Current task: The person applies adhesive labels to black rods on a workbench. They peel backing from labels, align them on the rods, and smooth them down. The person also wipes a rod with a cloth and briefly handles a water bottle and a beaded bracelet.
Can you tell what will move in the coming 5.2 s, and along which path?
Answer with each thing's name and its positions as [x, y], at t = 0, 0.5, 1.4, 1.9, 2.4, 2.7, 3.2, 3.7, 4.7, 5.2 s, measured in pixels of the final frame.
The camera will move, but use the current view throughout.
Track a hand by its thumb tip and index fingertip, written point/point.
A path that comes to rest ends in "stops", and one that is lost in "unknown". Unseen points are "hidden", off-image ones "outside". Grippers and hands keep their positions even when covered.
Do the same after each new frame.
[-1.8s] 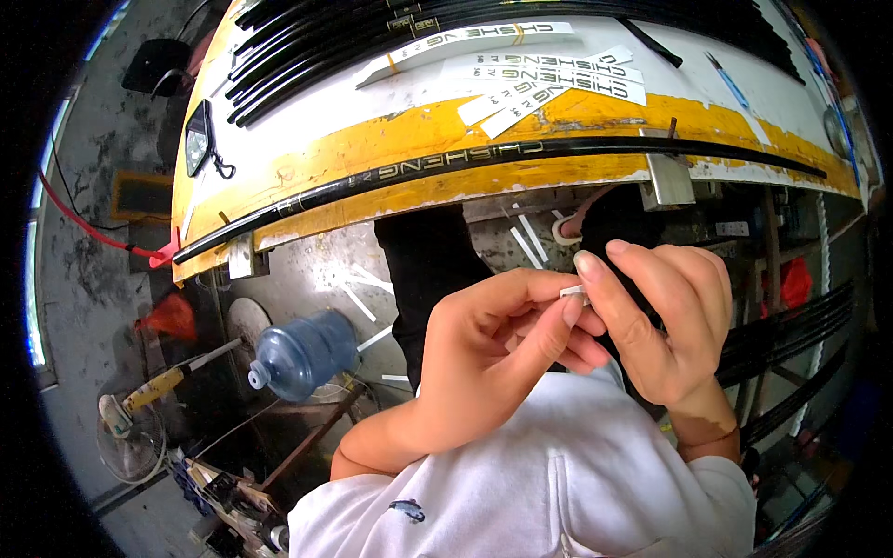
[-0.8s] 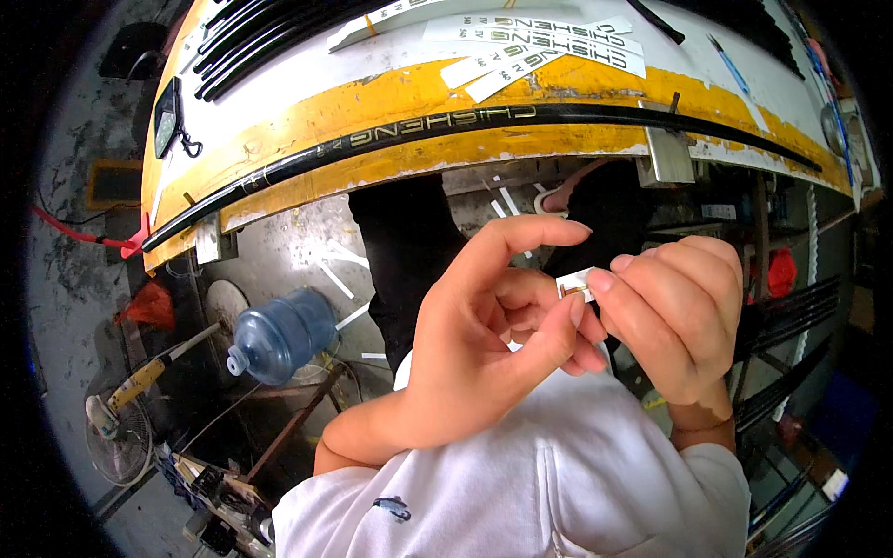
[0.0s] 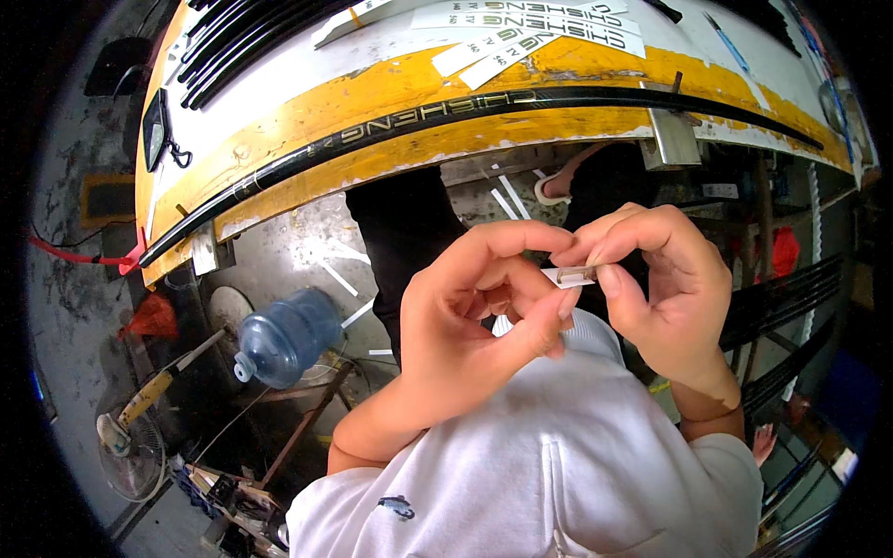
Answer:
black rod with gold CHISHENG lettering: [525, 98] [525, 98] [525, 98] [525, 98] [525, 98] [525, 98] [525, 98] [525, 98] [543, 90] [796, 197]
small gold letter decal on clear film: [575, 276] [588, 264] [609, 269] [638, 296] [629, 282] hidden hidden hidden [708, 312] [731, 421]
left hand: [564, 295]/[558, 252] [556, 286]/[538, 237] [606, 309]/[585, 253] [621, 310]/[618, 289] [586, 301]/[587, 261] [510, 214]/[513, 201] [554, 294]/[556, 268] unknown
right hand: [594, 265]/[598, 255] [604, 254]/[605, 243] [636, 264]/[636, 253] [659, 297]/[666, 280] [643, 286]/[652, 278] [610, 233]/[613, 228] [655, 282]/[655, 278] [840, 441]/[838, 432] [717, 319]/[722, 322] [741, 426]/[750, 428]

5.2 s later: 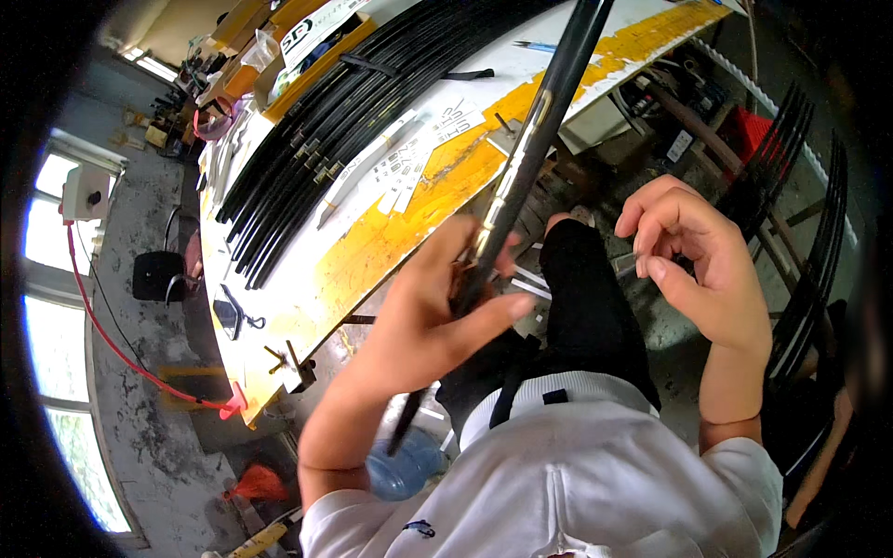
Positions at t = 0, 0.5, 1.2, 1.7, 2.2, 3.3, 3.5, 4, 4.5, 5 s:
black rod with gold CHISHENG lettering: [544, 112] [668, 111] [615, 109] [597, 113] [594, 115] [627, 111] [626, 129] [626, 122] [631, 131] [635, 136]
small gold letter decal on clear film: [628, 264] [660, 294] [624, 271] [610, 288] [607, 286] [604, 271] [581, 279] [575, 281] [583, 281] [591, 283]
left hand: [520, 303]/[501, 249] [640, 296]/[634, 241] [617, 291]/[597, 246] [601, 295]/[580, 245] [604, 294]/[578, 248] [561, 312]/[576, 256] [559, 310]/[572, 257] [546, 314]/[546, 261] [551, 308]/[557, 265] [561, 309]/[562, 265]
right hand: [654, 261]/[653, 253] [704, 297]/[683, 273] [638, 270]/[642, 253] [623, 296]/[633, 256] [611, 298]/[615, 287] [627, 264]/[625, 266] [605, 276]/[612, 279] [591, 284]/[606, 288] [598, 279]/[615, 282] [611, 284]/[627, 286]

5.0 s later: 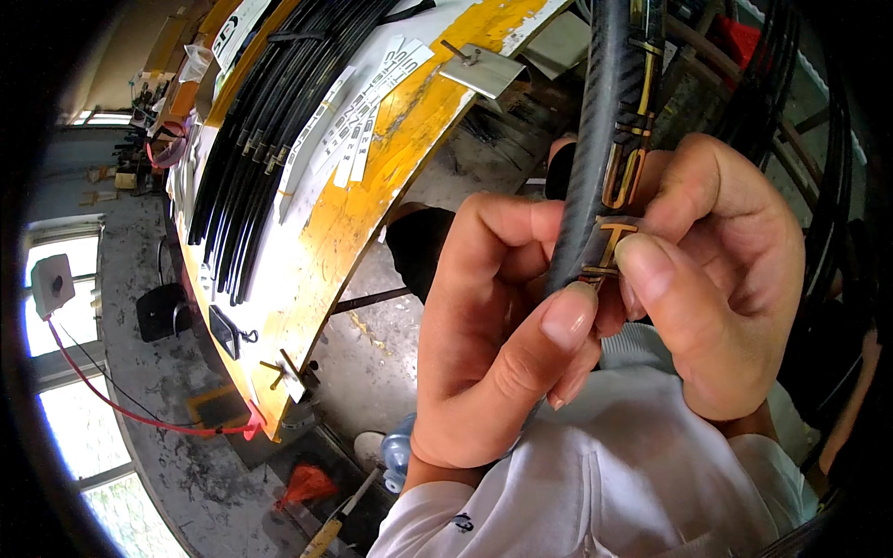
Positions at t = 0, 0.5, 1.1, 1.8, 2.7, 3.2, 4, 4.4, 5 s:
black rod with gold CHISHENG lettering: [629, 14] [633, 14] [631, 14] [637, 23] [672, 38] [678, 39] [680, 45] [684, 55] [703, 38]
small gold letter decal on clear film: [611, 247] [617, 244] [615, 243] [613, 256] [628, 265] [630, 272] [632, 269] [633, 267] hidden
left hand: [568, 304]/[559, 219] [576, 297]/[571, 235] [575, 285]/[570, 238] [577, 290]/[559, 230] [624, 357]/[592, 250] [618, 353]/[575, 249] [618, 347]/[579, 252] [623, 350]/[589, 255] [616, 352]/[602, 341]
right hand: [646, 246]/[670, 243] [643, 249]/[675, 243] [644, 248]/[670, 245] [650, 268]/[666, 240] [650, 286]/[610, 162] [617, 295]/[600, 218] [612, 264]/[598, 215] [702, 126]/[607, 221] [621, 203]/[644, 150]

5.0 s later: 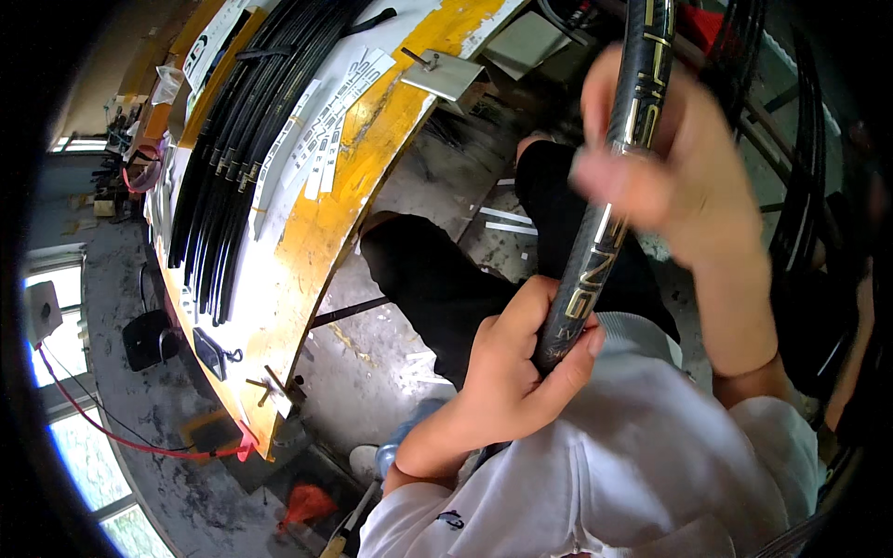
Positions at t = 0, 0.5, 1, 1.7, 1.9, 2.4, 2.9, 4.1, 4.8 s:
black rod with gold CHISHENG lettering: [650, 17] [628, 35] [694, 48] [693, 43] [679, 35] [714, 26] outside [704, 87] [672, 74]
left hand: [593, 336]/[577, 327] [581, 334]/[567, 314] [590, 366]/[567, 317] [582, 362]/[560, 322] [586, 355]/[557, 311] [550, 394]/[575, 311] [494, 356]/[557, 293] [581, 379]/[592, 344] [585, 359]/[579, 330]
right hand: [574, 181]/[597, 131] [554, 148]/[564, 95] [610, 274]/[657, 175] [628, 247]/[676, 188] [625, 222]/[664, 175] [640, 251]/[664, 245] [582, 365]/[607, 359] [646, 201]/[628, 210] [621, 62]/[629, 71]

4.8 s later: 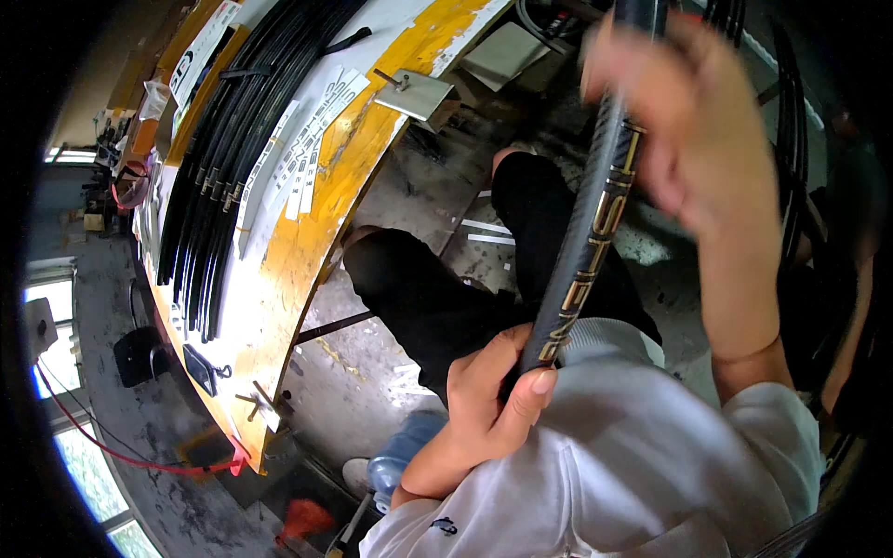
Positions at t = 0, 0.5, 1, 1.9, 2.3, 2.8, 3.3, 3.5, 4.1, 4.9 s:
black rod with gold CHISHENG lettering: [628, 91] [603, 68] [591, 63] [602, 41] [581, 19] [582, 37] [556, 85] [561, 87] [597, 105] [714, 119]
left hand: [550, 370]/[549, 342] [569, 357]/[559, 330] [566, 361]/[552, 328] [566, 374]/[529, 362] [556, 370]/[544, 353] [549, 381]/[538, 374] [535, 386]/[533, 380] [538, 384]/[537, 376] [540, 375]/[510, 365] [585, 260]/[580, 215]
right hand: [568, 87]/[582, 92] outside outside [523, 85]/[548, 91] [483, 335]/[510, 315] [477, 344]/[507, 324] [468, 357]/[499, 336] [471, 364]/[502, 342] [551, 134]/[570, 156] [706, 131]/[716, 133]

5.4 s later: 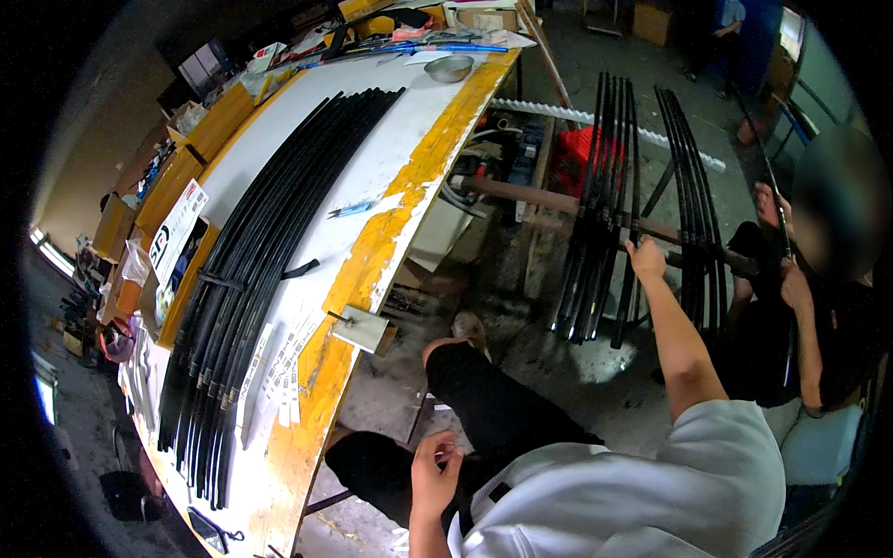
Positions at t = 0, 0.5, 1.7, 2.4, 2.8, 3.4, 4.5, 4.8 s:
black rod with gold CHISHENG lettering: [635, 223] [705, 213] hidden hidden hidden hidden hidden hidden
black rod with gold bands: hidden hidden hidden hidden hidden hidden [242, 349] [234, 410]
left hand: [459, 451]/[453, 437] [467, 447]/[462, 436] [417, 455]/[415, 446] [422, 452]/[420, 443] [422, 451]/[419, 441] [437, 451]/[436, 443] [205, 417]/[192, 416] [230, 492]/[210, 484]
right hand: [626, 237]/[639, 254] [486, 336]/[452, 361] outside [357, 516]/outside outside [467, 422]/[449, 405] [373, 379]/[372, 372] [317, 305]/[270, 289]

